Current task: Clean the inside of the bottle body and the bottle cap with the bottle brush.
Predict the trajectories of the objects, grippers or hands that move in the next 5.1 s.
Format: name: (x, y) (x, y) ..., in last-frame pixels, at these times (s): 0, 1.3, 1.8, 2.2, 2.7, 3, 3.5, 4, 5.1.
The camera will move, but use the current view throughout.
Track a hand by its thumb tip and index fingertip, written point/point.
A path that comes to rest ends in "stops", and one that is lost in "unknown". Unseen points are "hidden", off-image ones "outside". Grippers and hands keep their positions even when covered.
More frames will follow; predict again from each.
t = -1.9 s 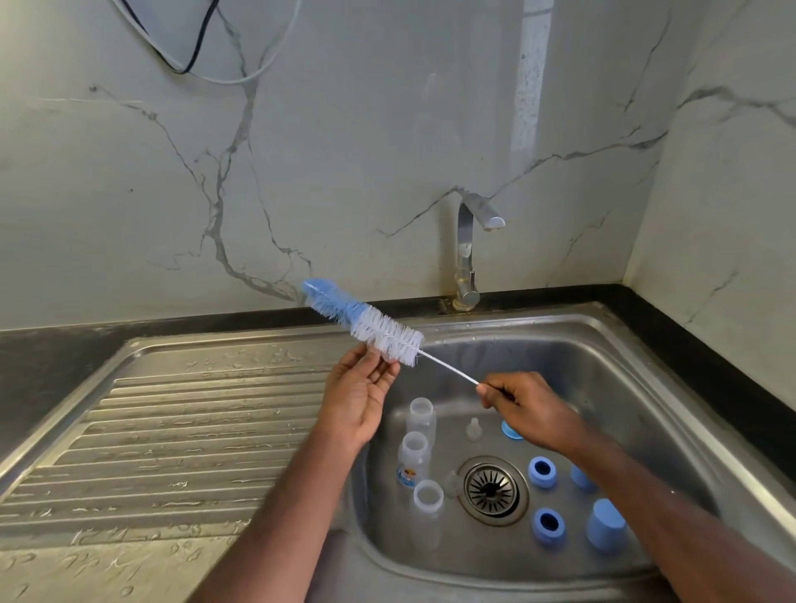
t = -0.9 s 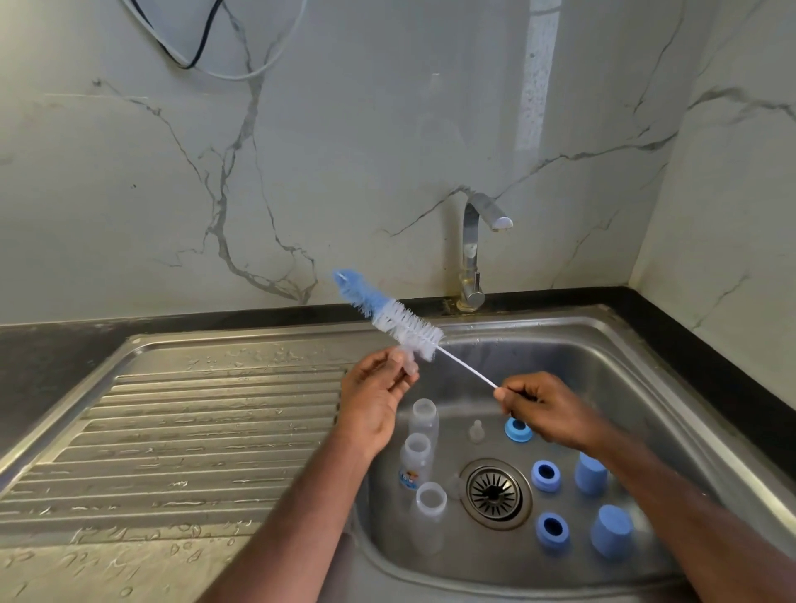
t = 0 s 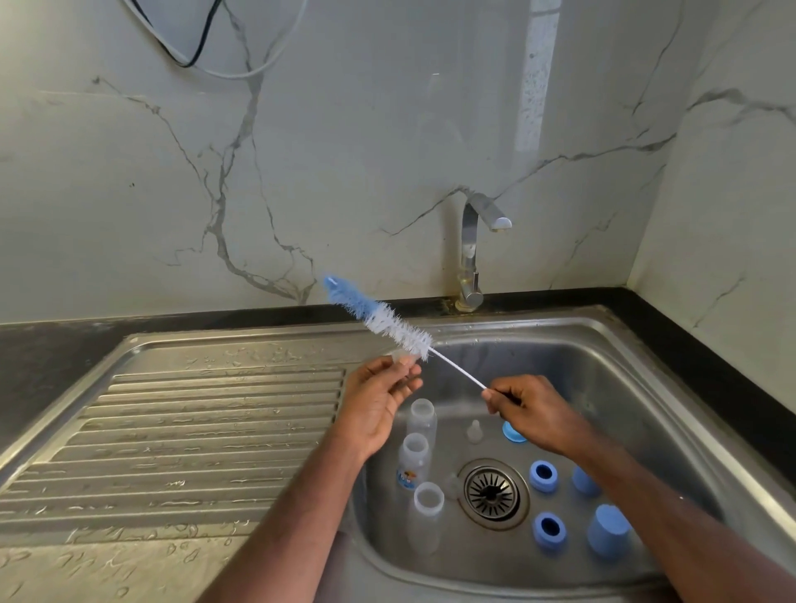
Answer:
blue and white bottle brush: (410, 337) (400, 333) (391, 339) (393, 334) (401, 345) (397, 339) (402, 344) (420, 347) (453, 356)
clear bottle nipple: (405, 356) (408, 353) (426, 368) (439, 375) (396, 367) (422, 368) (408, 365) (390, 355) (494, 520)
left hand: (410, 363)/(413, 362) (402, 351)/(411, 353) (424, 362)/(432, 367) (445, 375)/(446, 377) (395, 363)/(404, 357) (427, 369)/(437, 375) (414, 369)/(422, 375) (394, 356)/(406, 359) (484, 517)/(503, 504)
right hand: (484, 392)/(493, 415) (477, 390)/(486, 415) (472, 394)/(482, 417) (469, 394)/(477, 417) (478, 397)/(487, 422) (474, 394)/(483, 419) (484, 393)/(491, 413) (501, 390)/(508, 410) (530, 392)/(539, 411)

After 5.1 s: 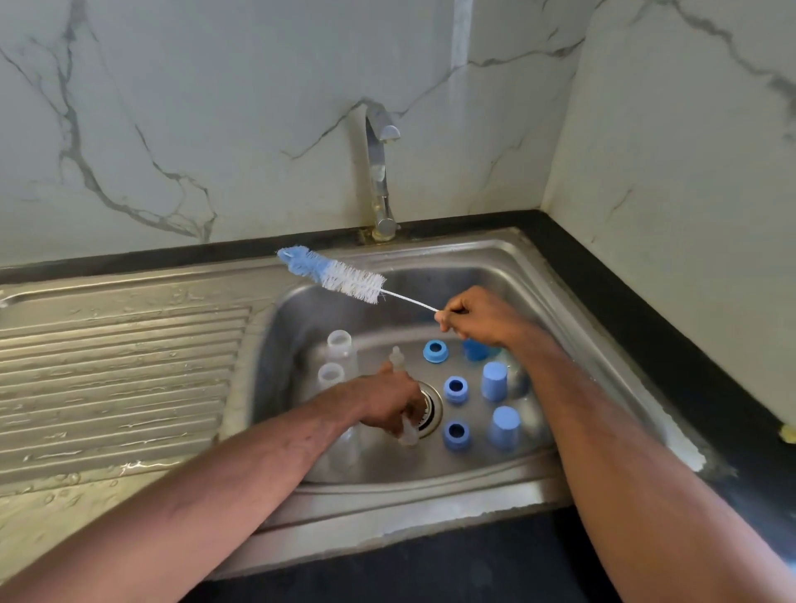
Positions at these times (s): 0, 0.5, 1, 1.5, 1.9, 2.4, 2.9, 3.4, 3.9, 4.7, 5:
blue and white bottle brush: (361, 285) (359, 289) (356, 288) (335, 271) (322, 305) (328, 289) (317, 293) (305, 294) (319, 291) (319, 281) (314, 279)
blue bottle collar ring: (456, 435) (456, 435) (462, 433) (283, 289) (208, 275) (228, 282) (215, 277) (216, 273) (205, 266) (207, 270) (225, 271)
left hand: (397, 431)/(415, 418) (417, 427)/(427, 407) (459, 442)/(470, 423) (280, 288)/(281, 284) (210, 278)/(219, 269) (222, 280)/(237, 278) (209, 275)/(225, 272) (213, 276)/(217, 273) (202, 268)/(214, 265) (196, 267)/(211, 265) (214, 267)/(237, 261)
right hand: (437, 314)/(444, 331) (434, 317)/(442, 333) (432, 316)/(438, 332) (421, 310)/(414, 316) (414, 327)/(408, 329) (420, 295)/(426, 304) (405, 320)/(417, 330) (395, 316)/(411, 324) (408, 298)/(422, 319) (405, 311)/(431, 327) (403, 306)/(410, 328)

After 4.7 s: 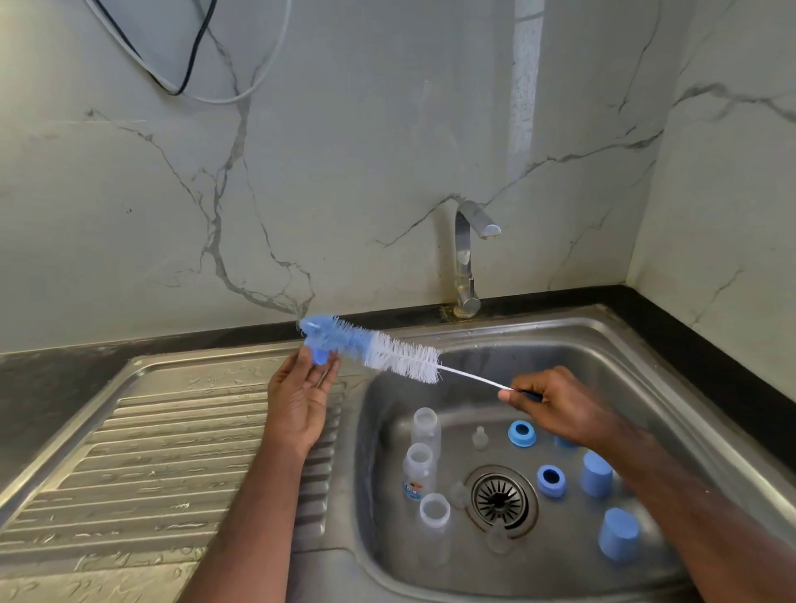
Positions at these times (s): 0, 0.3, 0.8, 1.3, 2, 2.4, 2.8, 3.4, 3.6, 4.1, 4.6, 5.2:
blue and white bottle brush: (414, 361) (410, 359) (411, 346) (412, 336) (406, 336) (408, 345) (420, 335) (399, 358) (420, 356) (431, 358) (461, 327) (460, 357)
blue bottle collar ring: (321, 352) (332, 351) (381, 352) (401, 353) (406, 357) (391, 359) (397, 352) (418, 371) (392, 364) (384, 361) (437, 389) (578, 530)
left hand: (316, 350)/(320, 345) (325, 348)/(341, 340) (380, 350)/(388, 348) (395, 350)/(402, 346) (394, 355)/(408, 352) (399, 363)/(392, 350) (406, 360)/(401, 349) (422, 385)/(412, 363) (406, 375)/(369, 339) (397, 376)/(351, 340) (449, 405)/(435, 373) (565, 539)/(583, 514)
right hand: (501, 393)/(530, 411) (500, 389)/(507, 412) (490, 393)/(498, 410) (489, 386)/(498, 403) (476, 393)/(482, 410) (492, 391)/(483, 396) (502, 391)/(495, 391) (486, 402)/(483, 408) (509, 397)/(507, 405) (518, 394)/(517, 400) (540, 376)/(539, 379) (542, 392)/(546, 400)

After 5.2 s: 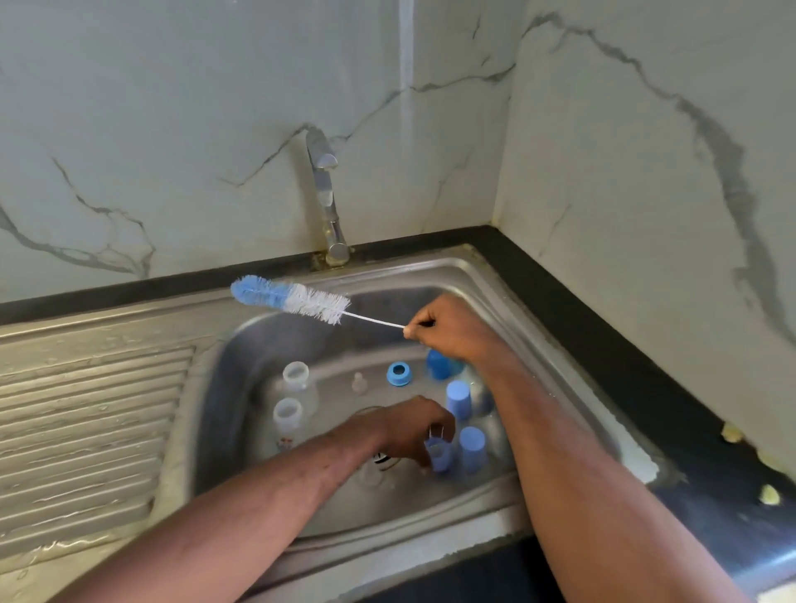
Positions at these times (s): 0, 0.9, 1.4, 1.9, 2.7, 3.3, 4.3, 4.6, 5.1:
blue and white bottle brush: (323, 306) (324, 299) (269, 314) (267, 317) (243, 341) (233, 343) (233, 345) (242, 327) (227, 335)
light blue bottle cap: (471, 449) (417, 372) (141, 323) (167, 325) (144, 327) (141, 321) (141, 321) (133, 317) (123, 321)
left hand: (426, 463)/(443, 438) (417, 379)/(414, 361) (112, 325)/(138, 324) (157, 320)/(160, 311) (147, 316)/(136, 305) (137, 317)/(135, 302) (134, 320)/(132, 299) (128, 318)/(122, 295) (116, 317)/(110, 305)
right hand: (405, 332)/(409, 340) (406, 332)/(407, 338) (374, 348)/(361, 336) (374, 314)/(375, 314) (345, 338)/(361, 360) (349, 339)/(379, 370) (344, 335)/(366, 359) (357, 341)/(375, 341) (343, 363)/(353, 363)

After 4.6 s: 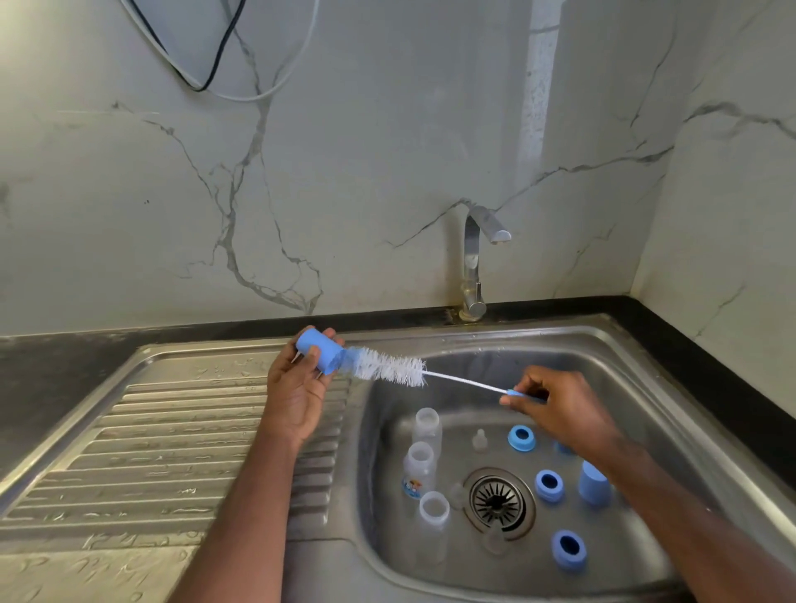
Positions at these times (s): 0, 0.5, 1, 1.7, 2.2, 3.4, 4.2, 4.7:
blue and white bottle brush: (399, 369) (388, 375) (384, 370) (383, 368) (393, 355) (419, 354) (400, 342) (418, 368)
light blue bottle cap: (320, 349) (311, 351) (305, 351) (303, 359) (316, 343) (380, 352) (385, 357) (376, 349)
left hand: (317, 349)/(315, 330) (308, 347)/(306, 337) (296, 345)/(303, 337) (306, 343)/(297, 341) (311, 339)/(312, 334) (370, 346)/(376, 336) (378, 348)/(384, 341) (386, 355)/(383, 341)
right hand: (502, 398)/(522, 402) (488, 418)/(498, 420) (485, 412)/(503, 414) (486, 388)/(504, 397) (499, 374)/(506, 383) (506, 399)/(497, 395) (480, 405)/(471, 403) (506, 420)/(497, 414)

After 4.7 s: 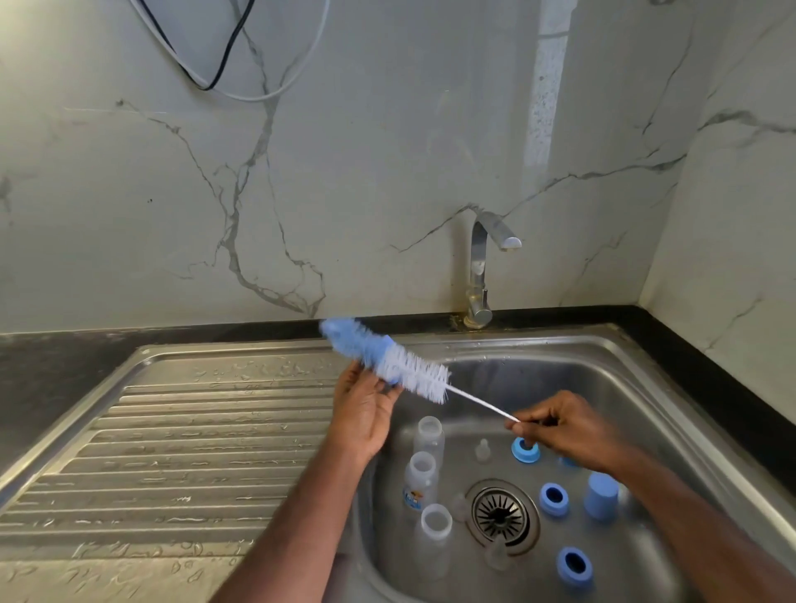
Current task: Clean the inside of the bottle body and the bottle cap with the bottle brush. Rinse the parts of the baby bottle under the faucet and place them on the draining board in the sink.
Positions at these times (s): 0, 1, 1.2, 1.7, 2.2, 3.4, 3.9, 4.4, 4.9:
blue and white bottle brush: (423, 377) (416, 349) (430, 360) (446, 353) (436, 355) (529, 353) (551, 351) (783, 405) outside
light blue bottle cap: (381, 357) (416, 384) (398, 381) (402, 375) (418, 384) (649, 564) (663, 572) stops
left hand: (390, 362)/(388, 347) (427, 388)/(417, 364) (412, 377)/(401, 356) (412, 380)/(401, 356) (424, 390)/(414, 364) (626, 575)/(636, 530) (553, 428)/(550, 410) (671, 461)/(662, 444) (639, 439)/(632, 428)
right hand: (512, 432)/(504, 426) (506, 399)/(501, 399) (526, 397)/(518, 391) (539, 400)/(532, 390) (529, 404)/(522, 395) (632, 416)/(626, 405) (659, 425)/(652, 420) outside outside

